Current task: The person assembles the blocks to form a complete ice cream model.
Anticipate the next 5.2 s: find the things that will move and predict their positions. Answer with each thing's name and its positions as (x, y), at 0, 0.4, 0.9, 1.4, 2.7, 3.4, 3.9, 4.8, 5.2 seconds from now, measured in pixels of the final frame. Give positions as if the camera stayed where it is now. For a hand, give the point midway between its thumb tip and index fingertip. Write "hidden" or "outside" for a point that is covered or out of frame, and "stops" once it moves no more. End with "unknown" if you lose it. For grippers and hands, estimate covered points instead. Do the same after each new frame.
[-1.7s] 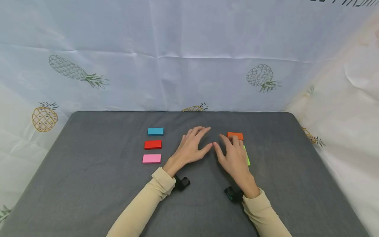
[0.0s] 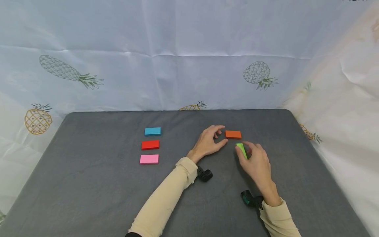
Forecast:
orange block: (233, 134) (233, 134) (233, 134) (233, 134) (232, 135) (231, 137) (222, 138) (216, 139) (216, 139)
lime green block: (242, 151) (242, 151) (242, 151) (242, 151) (241, 152) (237, 154) (231, 155) (230, 159) (230, 160)
left hand: (227, 134) (229, 135) (229, 134) (229, 134) (230, 135) (229, 137) (220, 138) (214, 140) (214, 140)
right hand: (241, 147) (242, 148) (244, 150) (243, 151) (240, 151) (237, 153) (230, 154) stops

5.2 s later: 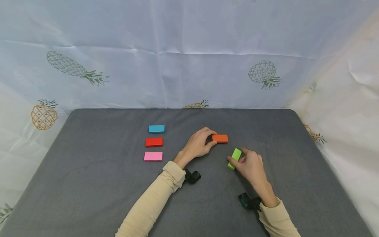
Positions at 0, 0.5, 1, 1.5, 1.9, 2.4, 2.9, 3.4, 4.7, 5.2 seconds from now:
orange block: (220, 138) (219, 139) (214, 141) (207, 144) (200, 147) (198, 150) stops
lime green block: (235, 159) (232, 159) (228, 159) (216, 163) (206, 166) (198, 168) stops
left hand: (218, 139) (217, 140) (212, 142) (204, 145) (197, 149) (194, 152) (193, 152) stops
right hand: (236, 154) (232, 159) (227, 159) (215, 162) (204, 166) (195, 171) (194, 172) (193, 169) (201, 152) (201, 154)

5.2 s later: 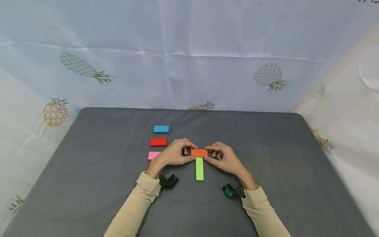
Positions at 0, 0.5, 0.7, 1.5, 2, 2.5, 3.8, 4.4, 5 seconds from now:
pink block: (154, 155) (154, 155) (154, 155) (154, 155) (154, 155) (158, 155) (176, 143) (178, 142) (181, 144)
left hand: (196, 156) (195, 154) (189, 154) (160, 156) (155, 158) (153, 159) (173, 147) (176, 145) (179, 147)

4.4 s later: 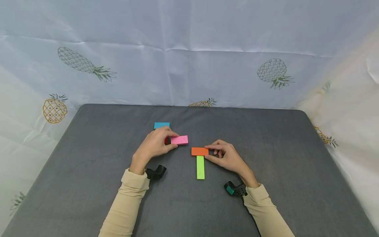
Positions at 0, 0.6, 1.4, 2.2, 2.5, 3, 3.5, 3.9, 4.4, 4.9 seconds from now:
pink block: (179, 140) (182, 142) (184, 143) (186, 143) (187, 143) (191, 143) (194, 143) (195, 143) stops
left hand: (177, 143) (180, 144) (181, 145) (184, 145) (185, 145) (189, 145) (192, 145) (189, 144) (187, 144) (190, 145)

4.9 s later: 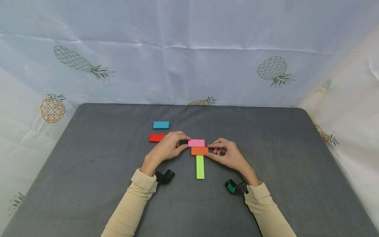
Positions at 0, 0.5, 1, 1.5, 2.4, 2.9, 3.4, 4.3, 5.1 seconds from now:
left hand: (190, 144) (192, 144) (193, 144) (193, 144) (194, 145) (194, 145) (193, 145) (169, 139) (156, 140)

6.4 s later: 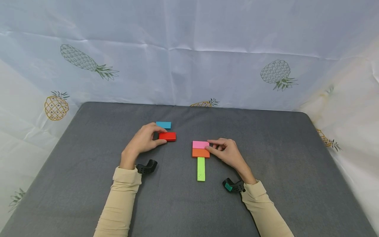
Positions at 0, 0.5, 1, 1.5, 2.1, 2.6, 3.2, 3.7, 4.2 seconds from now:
red block: (168, 137) (178, 138) (182, 138) (184, 139) (185, 139) (188, 139) (192, 138) stops
left hand: (165, 138) (176, 139) (181, 139) (182, 140) (183, 139) (186, 139) stops

